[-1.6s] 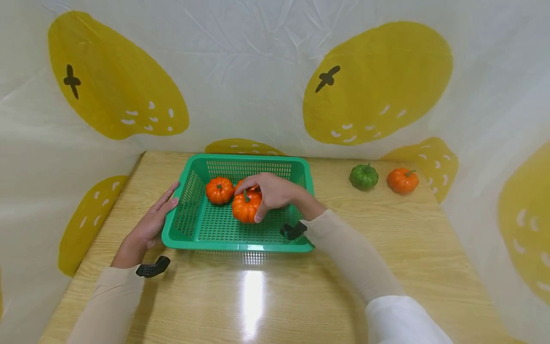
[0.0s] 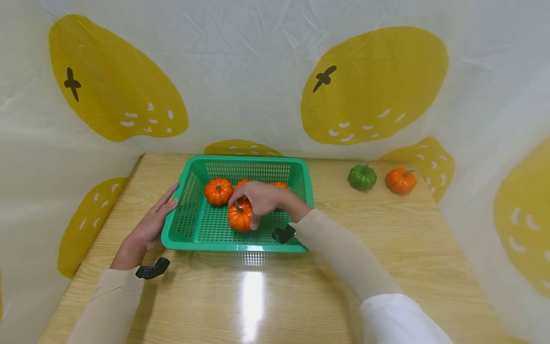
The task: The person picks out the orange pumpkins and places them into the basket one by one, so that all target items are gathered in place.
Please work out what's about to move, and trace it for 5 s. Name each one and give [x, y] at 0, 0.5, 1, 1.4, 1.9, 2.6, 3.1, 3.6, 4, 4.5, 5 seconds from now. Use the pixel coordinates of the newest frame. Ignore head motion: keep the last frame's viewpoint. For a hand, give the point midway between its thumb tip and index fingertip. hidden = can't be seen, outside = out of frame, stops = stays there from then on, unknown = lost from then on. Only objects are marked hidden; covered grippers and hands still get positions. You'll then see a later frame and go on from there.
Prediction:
right hand: [246, 220] [247, 221] [246, 221] [246, 223] [245, 224] [246, 225] [244, 216] [258, 186] [281, 169] [303, 158] [324, 155]

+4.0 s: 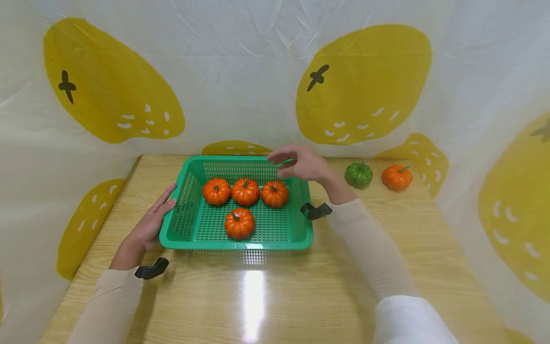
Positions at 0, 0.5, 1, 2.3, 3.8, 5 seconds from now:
right hand: [278, 168] [300, 157] [320, 153] [390, 152] [408, 175] [406, 164]

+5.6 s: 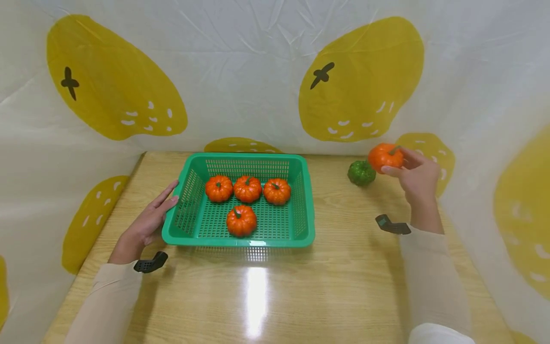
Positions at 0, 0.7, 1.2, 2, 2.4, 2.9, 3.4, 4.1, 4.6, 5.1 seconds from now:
small orange pumpkin: [386, 159] [361, 161] [346, 165] [330, 173] [323, 175] [316, 179] [308, 182] [298, 186] [293, 189] [288, 191]
right hand: [399, 157] [374, 160] [359, 164] [341, 173] [334, 175] [327, 178] [318, 181] [308, 186] [302, 188] [297, 190]

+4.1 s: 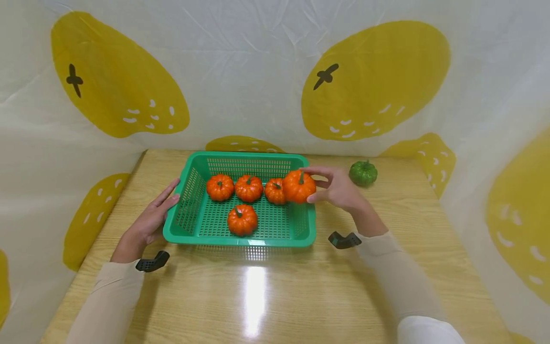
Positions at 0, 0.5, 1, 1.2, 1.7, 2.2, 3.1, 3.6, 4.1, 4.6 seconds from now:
small orange pumpkin: [299, 186] [295, 189] [289, 191] [288, 192] [283, 194] [281, 199] [280, 206] [279, 211] [278, 214] [279, 216]
right hand: [310, 186] [304, 188] [298, 190] [296, 191] [293, 193] [290, 198] [289, 206] [289, 210] [288, 213] [287, 215]

